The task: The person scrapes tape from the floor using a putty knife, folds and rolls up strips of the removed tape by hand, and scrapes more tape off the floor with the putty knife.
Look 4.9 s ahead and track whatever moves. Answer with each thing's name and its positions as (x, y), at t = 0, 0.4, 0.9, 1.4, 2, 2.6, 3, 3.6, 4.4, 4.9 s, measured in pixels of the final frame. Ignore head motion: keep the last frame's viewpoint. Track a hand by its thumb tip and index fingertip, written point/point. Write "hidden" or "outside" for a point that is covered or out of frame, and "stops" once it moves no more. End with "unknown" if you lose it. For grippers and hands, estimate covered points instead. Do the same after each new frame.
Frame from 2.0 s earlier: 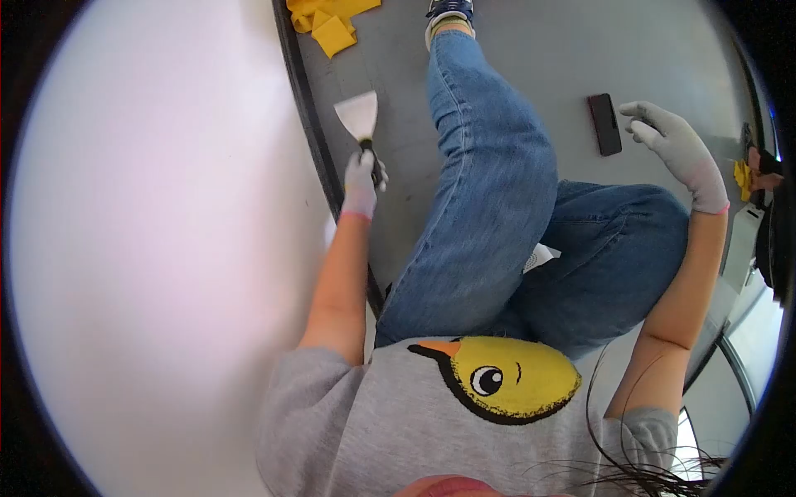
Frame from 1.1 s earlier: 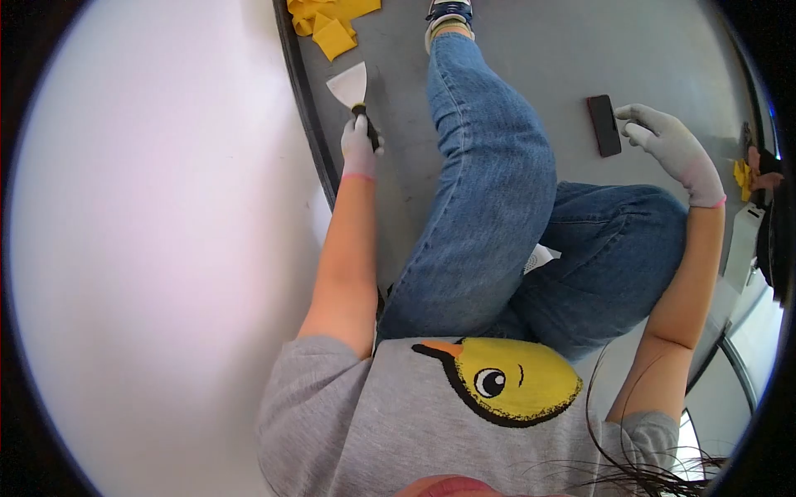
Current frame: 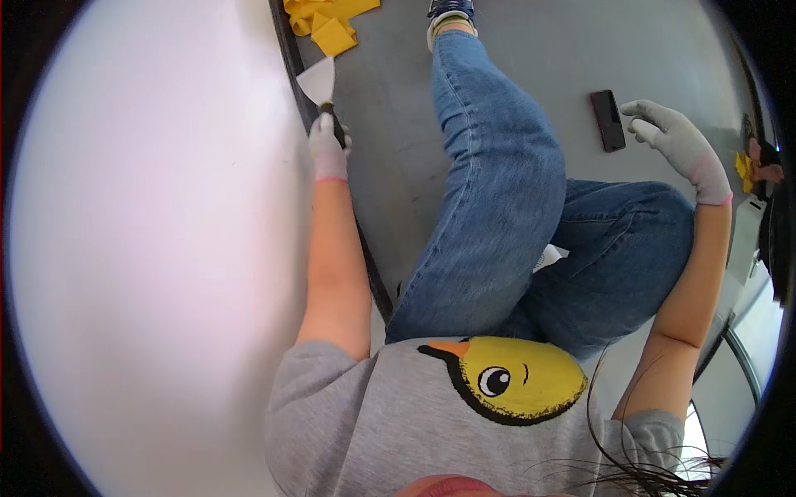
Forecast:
putty knife with black and yellow handle: (325, 106) (399, 231) (350, 106) (418, 210) (378, 85) (426, 201) (400, 88) (408, 203) (350, 104) (382, 222)
left hand: (328, 117)/(335, 120) (398, 235)/(398, 233) (350, 111)/(354, 119) (421, 221)/(421, 221) (380, 93)/(384, 98) (426, 211)/(428, 211) (407, 95)/(411, 103) (411, 217)/(413, 214) (355, 119)/(361, 119) (382, 234)/(385, 232)
right hand: (638, 125)/(629, 110) (642, 141)/(632, 125) (640, 140)/(630, 126) (634, 143)/(624, 129) (635, 134)/(625, 122) (643, 138)/(633, 125) (644, 156)/(636, 137) (641, 145)/(631, 131) (636, 140)/(627, 124) (636, 139)/(626, 126)

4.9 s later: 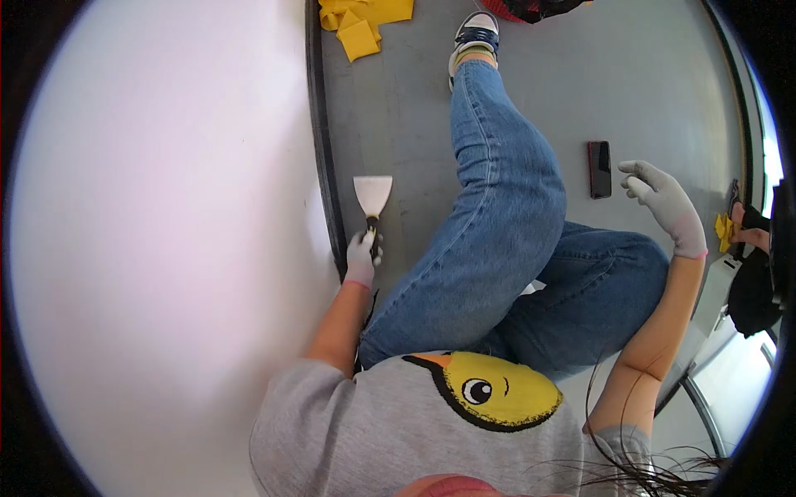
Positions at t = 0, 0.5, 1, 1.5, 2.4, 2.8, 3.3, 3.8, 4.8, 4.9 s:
putty knife with black and yellow handle: (372, 219) (343, 60) (309, 20) outside (415, 84) (382, 43) (344, 34) (322, 103) (316, 59) (313, 67)
white box-shaped machine with buttons: (534, 287) (534, 287) (534, 287) (534, 287) (468, 281) (453, 286) (467, 257) (470, 260) (469, 261) (465, 265)
left hand: (370, 231)/(372, 229) (335, 63)/(340, 69) (310, 31)/(303, 42) outside (397, 85)/(395, 90) (362, 46)/(376, 49) (325, 50)/(335, 40) (321, 141)/(322, 131) (316, 74)/(310, 72) (316, 80)/(310, 78)
right hand: (633, 181)/(626, 169) (629, 172)/(621, 158) (585, 78)/(584, 64) (538, 58)/(536, 44) (440, 287)/(448, 286) (425, 270)/(437, 280) (398, 259)/(410, 275) (414, 274)/(409, 277) (434, 255)/(436, 261) (445, 268)/(445, 273)

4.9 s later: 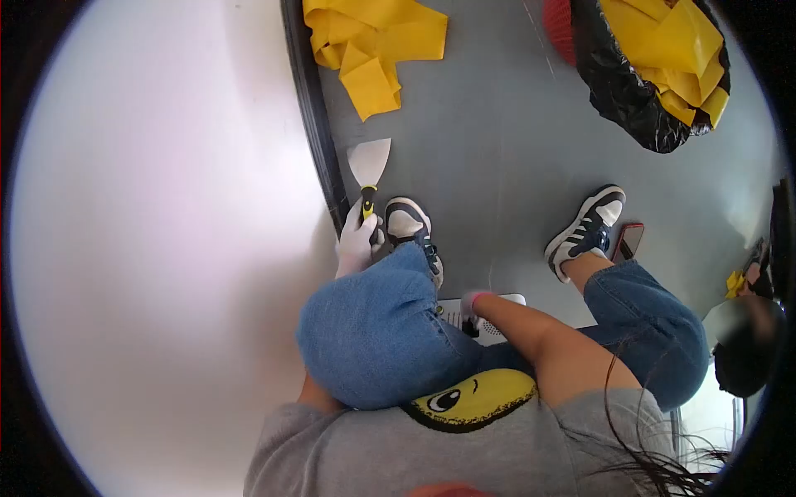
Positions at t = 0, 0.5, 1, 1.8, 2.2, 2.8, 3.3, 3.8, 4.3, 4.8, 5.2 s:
putty knife with black and yellow handle: (368, 190) (369, 185) (366, 182) (361, 172) (361, 190) (311, 152) (353, 389) (499, 226) (492, 202) (466, 148) (547, 156)
left hand: (375, 216)/(367, 196) (376, 210)/(368, 194) (372, 209)/(367, 192) (368, 191)/(369, 182) (365, 209)/(361, 197) (319, 174)/(319, 160) (350, 368)/(312, 333) (468, 361)/(443, 334) (312, 282)/(296, 227) (283, 236)/(271, 203) (279, 241)/(276, 216)
right hand: (466, 317)/(467, 316) (462, 332)/(464, 329) (456, 334)/(460, 333) (450, 326)/(453, 326) (479, 313)/(483, 311) (481, 291)/(483, 283) (364, 437)/(341, 379) (494, 236)/(499, 235) (490, 211)/(502, 207) (470, 157)/(480, 146) (550, 167)/(552, 153)

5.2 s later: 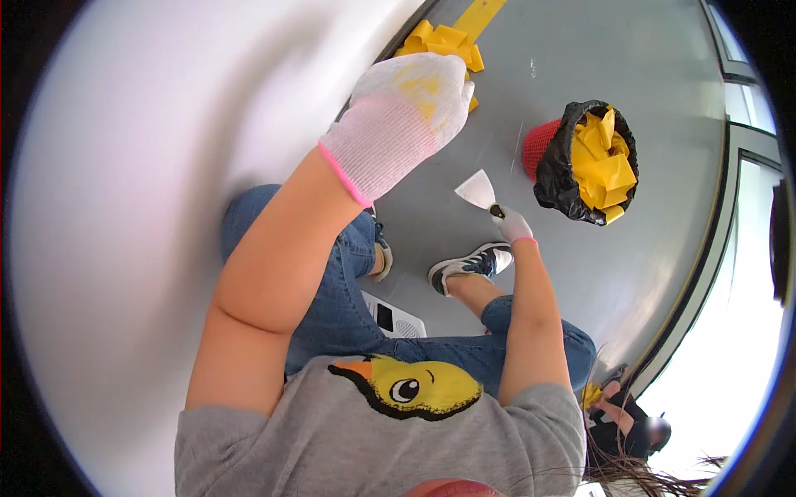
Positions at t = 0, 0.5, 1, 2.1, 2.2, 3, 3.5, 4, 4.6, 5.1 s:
putty knife with black and yellow handle: (493, 207) (460, 51) (462, 207) (428, 244) (422, 242) (440, 197) (449, 163) (457, 193) (475, 152) (451, 147)
crumpled bunch of yellow tape: (440, 43) (426, 47) (426, 73) stops
left hand: (462, 88)/(443, 78) (448, 80)/(433, 67) (462, 97)/(444, 85) (433, 308)/(431, 298) (427, 309)/(427, 299) (415, 302)/(419, 286) (415, 304)/(420, 287) (420, 287)/(434, 268) (424, 304)/(426, 286) (419, 296)/(423, 277)
right hand: (493, 214)/(496, 208) (460, 62)/(466, 69) (463, 211)/(470, 210) (424, 261)/(438, 239) (417, 261)/(430, 235) (440, 211)/(446, 188) (449, 177)/(451, 157) (454, 207)/(462, 187) (478, 166)/(479, 148) (451, 160)/(456, 139)

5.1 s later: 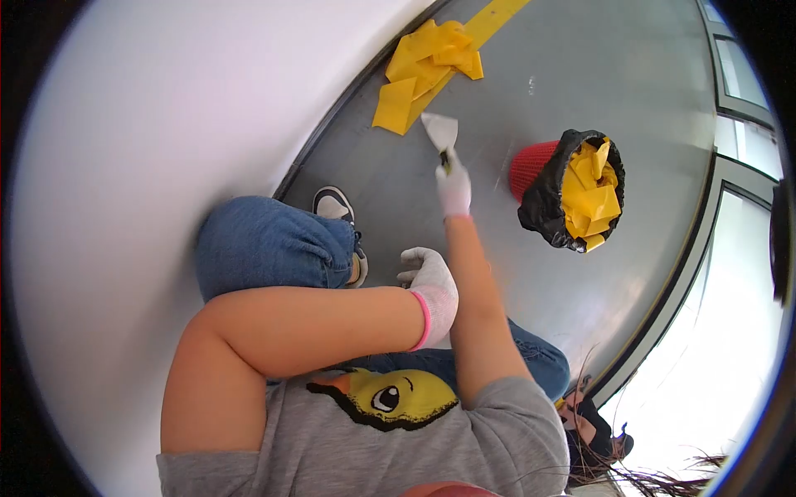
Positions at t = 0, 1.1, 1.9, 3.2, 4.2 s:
putty knife with black and yellow handle: (444, 153) (431, 191) (442, 117) (434, 142) (447, 108)
left hand: (402, 320)/(406, 298) (407, 309)/(408, 293) (433, 265)/(441, 239) (432, 285)/(432, 266) (439, 270)/(448, 252)
right hand: (442, 167)/(450, 144) (427, 208)/(444, 188) (445, 114)/(436, 119) (432, 147)/(420, 147) (452, 116)/(437, 118)

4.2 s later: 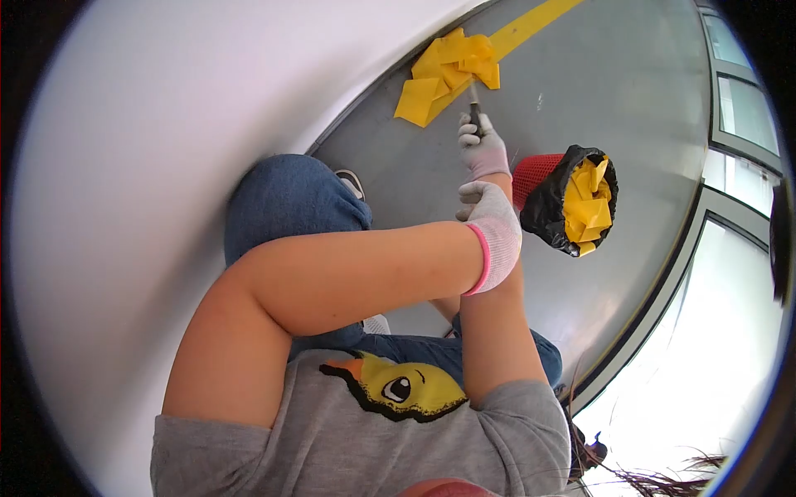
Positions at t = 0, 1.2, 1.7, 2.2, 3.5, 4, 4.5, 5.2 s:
putty knife with black and yellow handle: (475, 108) (469, 132) (403, 211) (472, 125) (405, 195) (429, 155) (614, 192) (405, 194)
left hand: (466, 251)/(472, 236) (472, 250)/(471, 232) (461, 266)/(466, 247) (452, 263)/(462, 242) (456, 255)/(456, 239) (460, 222)/(457, 209) (600, 219)/(571, 189) (405, 199)/(398, 210)
right hand: (478, 116)/(465, 116) (470, 140)/(458, 132) (397, 206)/(393, 216) (472, 131)/(461, 132) (417, 209)/(408, 209) (425, 177)/(417, 185) (596, 229)/(588, 217) (619, 348)/(622, 327)

